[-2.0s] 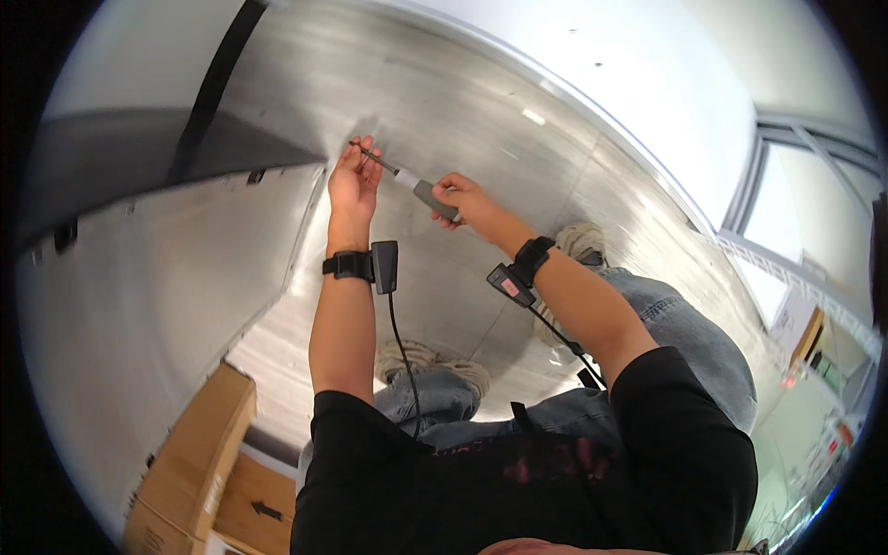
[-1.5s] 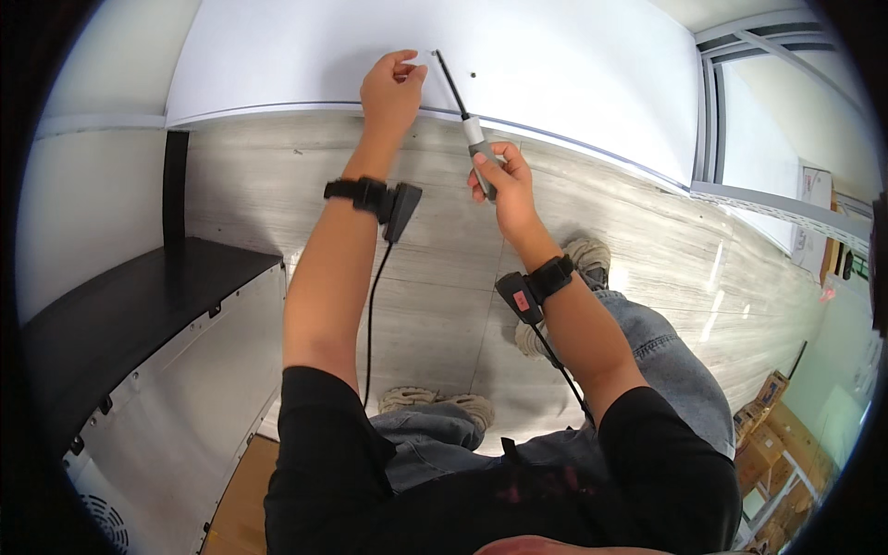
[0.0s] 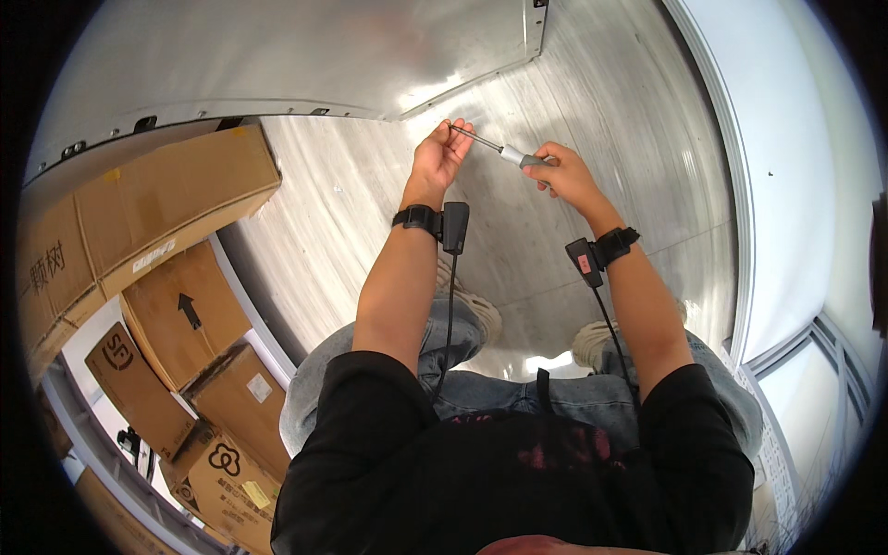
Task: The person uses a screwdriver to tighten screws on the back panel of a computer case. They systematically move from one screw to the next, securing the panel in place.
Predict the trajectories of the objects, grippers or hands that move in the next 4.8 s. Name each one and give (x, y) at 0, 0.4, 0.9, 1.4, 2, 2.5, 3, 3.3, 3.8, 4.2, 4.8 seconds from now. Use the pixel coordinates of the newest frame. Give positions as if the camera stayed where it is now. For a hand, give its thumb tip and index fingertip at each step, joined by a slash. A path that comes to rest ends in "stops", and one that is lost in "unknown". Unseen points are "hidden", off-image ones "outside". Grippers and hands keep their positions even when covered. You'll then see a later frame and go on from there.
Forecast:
grey-handled screwdriver: (516, 157) (524, 152) (540, 154) (535, 148) (533, 139) stops
small black screw: (451, 126) (471, 117) (513, 97) (514, 84) stops
left hand: (442, 123)/(452, 121) (462, 117)/(471, 115) (499, 95)/(509, 99) (505, 81)/(506, 82) (500, 80)/(506, 81) (502, 79)/(507, 81) (500, 83)/(507, 83) (502, 84)/(509, 84) (508, 87)/(506, 82) stops
right hand: (527, 169)/(536, 168) (534, 166)/(545, 166) (537, 173)/(552, 167) (537, 164)/(545, 160) (534, 156)/(544, 153) (538, 167)/(552, 150) (549, 159)/(551, 155) (555, 160)/(550, 162) (560, 159)/(553, 166) (556, 162)/(549, 171) (556, 158)/(543, 175)

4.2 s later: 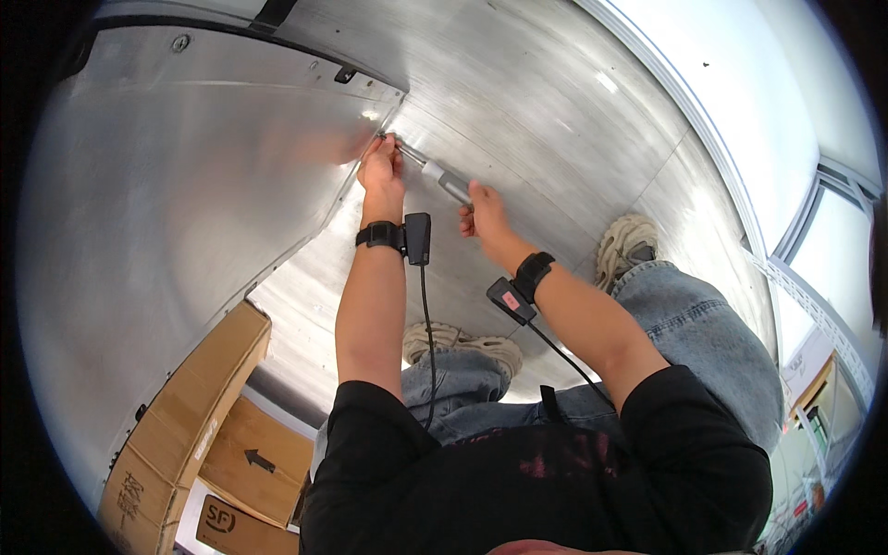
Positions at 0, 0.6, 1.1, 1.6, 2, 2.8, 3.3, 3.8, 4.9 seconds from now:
grey-handled screwdriver: (440, 175) (438, 176) (436, 175) (436, 176) (433, 177) (431, 178) (436, 182) (585, 112) (543, 143)
small black screw: (706, 64) (706, 64) (706, 64) (706, 64) (706, 64) (706, 64) (706, 64) (706, 64) (488, 77)
left hand: (390, 138)/(381, 136) (390, 136)/(381, 135) (390, 136)/(382, 134) (389, 136)/(382, 135) (388, 136)/(380, 136) (383, 134)/(390, 134) (379, 140)/(382, 135) (538, 66)/(532, 58) (462, 72)/(478, 76)
right hand: (466, 186)/(469, 194) (463, 183)/(465, 201) (468, 181)/(462, 204) (464, 177)/(459, 203) (455, 181)/(457, 203) (438, 181)/(453, 191) (449, 183)/(453, 198) (596, 128)/(586, 133) (551, 163)/(555, 156)

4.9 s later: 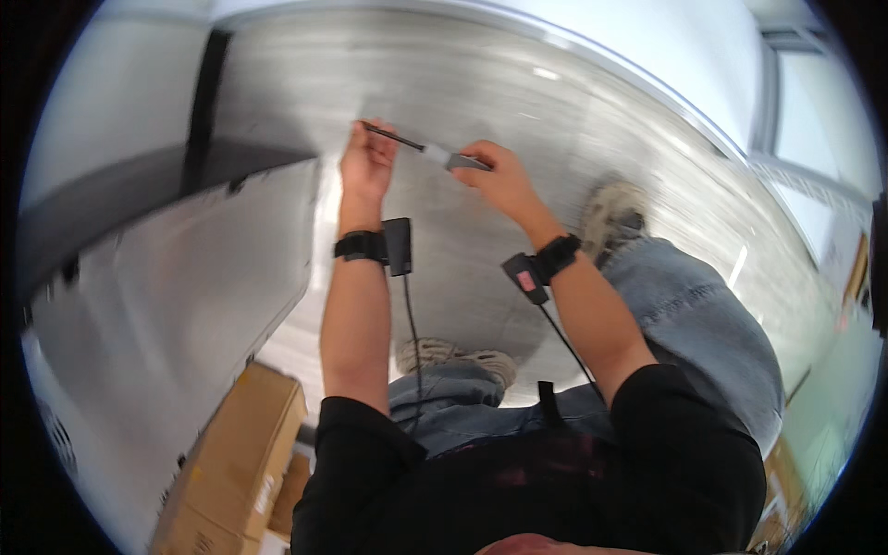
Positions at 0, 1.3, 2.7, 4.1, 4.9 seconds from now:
grey-handled screwdriver: (441, 157) (390, 247) (375, 264) (375, 257) (378, 255)
small black screw: (362, 123) (336, 254) (317, 240) stops
left hand: (352, 124)/(367, 122) (335, 244)/(344, 239) (321, 236)/(325, 233) (324, 235)/(322, 228) (327, 229)/(323, 228)
right hand: (455, 172)/(460, 163) (410, 252)/(410, 240) (386, 279)/(392, 266) (385, 263)/(391, 258) (394, 262)/(404, 265)

